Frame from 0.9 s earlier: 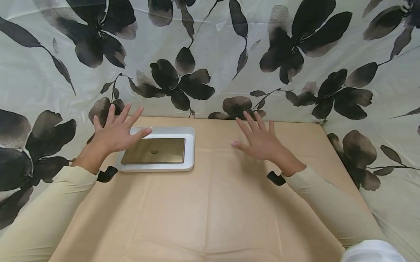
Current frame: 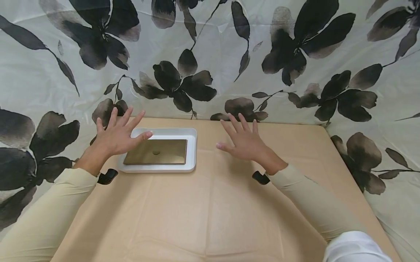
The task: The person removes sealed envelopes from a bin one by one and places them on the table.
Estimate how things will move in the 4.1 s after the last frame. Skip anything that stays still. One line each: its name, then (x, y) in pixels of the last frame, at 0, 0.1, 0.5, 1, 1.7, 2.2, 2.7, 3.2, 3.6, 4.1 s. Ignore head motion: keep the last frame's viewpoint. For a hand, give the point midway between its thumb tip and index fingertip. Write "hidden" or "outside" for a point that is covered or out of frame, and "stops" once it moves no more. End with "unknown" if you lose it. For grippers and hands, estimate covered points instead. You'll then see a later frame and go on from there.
left hand: (144, 121) (145, 122) (146, 122) (146, 123) (145, 126) (142, 126) (139, 130) (136, 133) (137, 135) (133, 138)

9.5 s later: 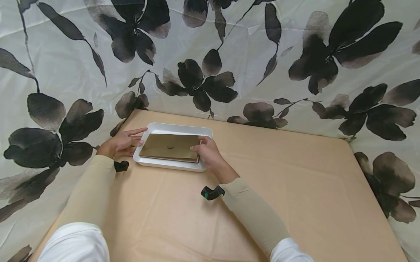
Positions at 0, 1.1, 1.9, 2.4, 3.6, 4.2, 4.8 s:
gold envelope: (171, 146) (171, 144) (177, 139) (183, 138) (195, 137) (205, 138) (218, 138)
right hand: (193, 142) (190, 142) (199, 139) (205, 138) (219, 136) (229, 136) (242, 136)

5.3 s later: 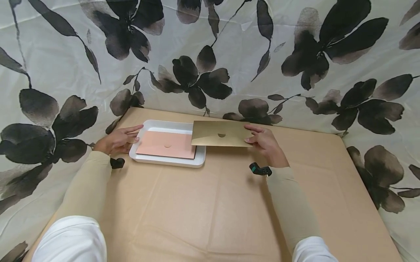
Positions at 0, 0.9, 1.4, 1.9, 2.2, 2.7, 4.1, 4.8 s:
gold envelope: (222, 134) (234, 134) (239, 134) (245, 135) (248, 136) (255, 136) (270, 139) (277, 140)
right hand: (245, 133) (257, 134) (263, 134) (268, 135) (272, 135) (279, 136) (293, 139) (300, 140)

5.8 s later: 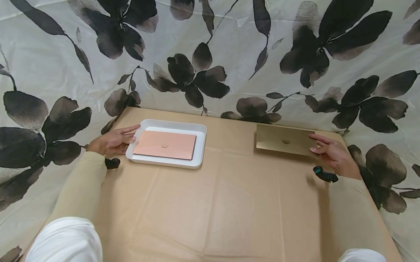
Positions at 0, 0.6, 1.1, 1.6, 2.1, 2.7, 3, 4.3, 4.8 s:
gold envelope: (286, 140) (289, 140) (293, 141) (297, 139) (301, 140) (306, 141) (308, 141) (307, 144) (306, 144)
right hand: (311, 141) (313, 140) (316, 142) (322, 140) (325, 141) (331, 140) stops

